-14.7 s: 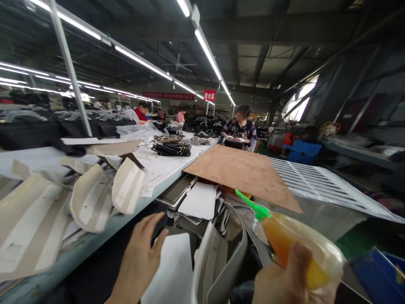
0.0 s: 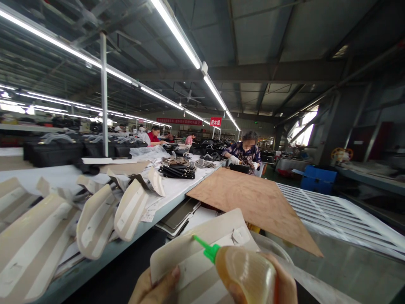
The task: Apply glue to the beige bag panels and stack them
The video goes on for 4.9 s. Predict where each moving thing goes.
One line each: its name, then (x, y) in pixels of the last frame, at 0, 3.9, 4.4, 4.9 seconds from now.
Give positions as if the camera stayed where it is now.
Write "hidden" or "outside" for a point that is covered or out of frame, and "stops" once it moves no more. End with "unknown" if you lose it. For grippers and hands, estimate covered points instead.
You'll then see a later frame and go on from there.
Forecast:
beige bag panel: hidden (184, 201) (173, 191) (161, 182)

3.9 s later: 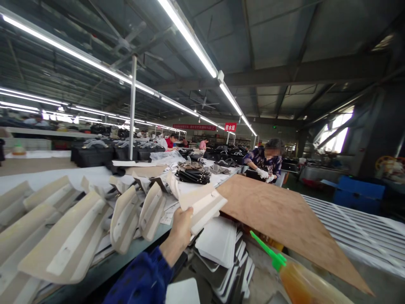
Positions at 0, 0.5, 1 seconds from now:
beige bag panel: (201, 207) (190, 196) (179, 186)

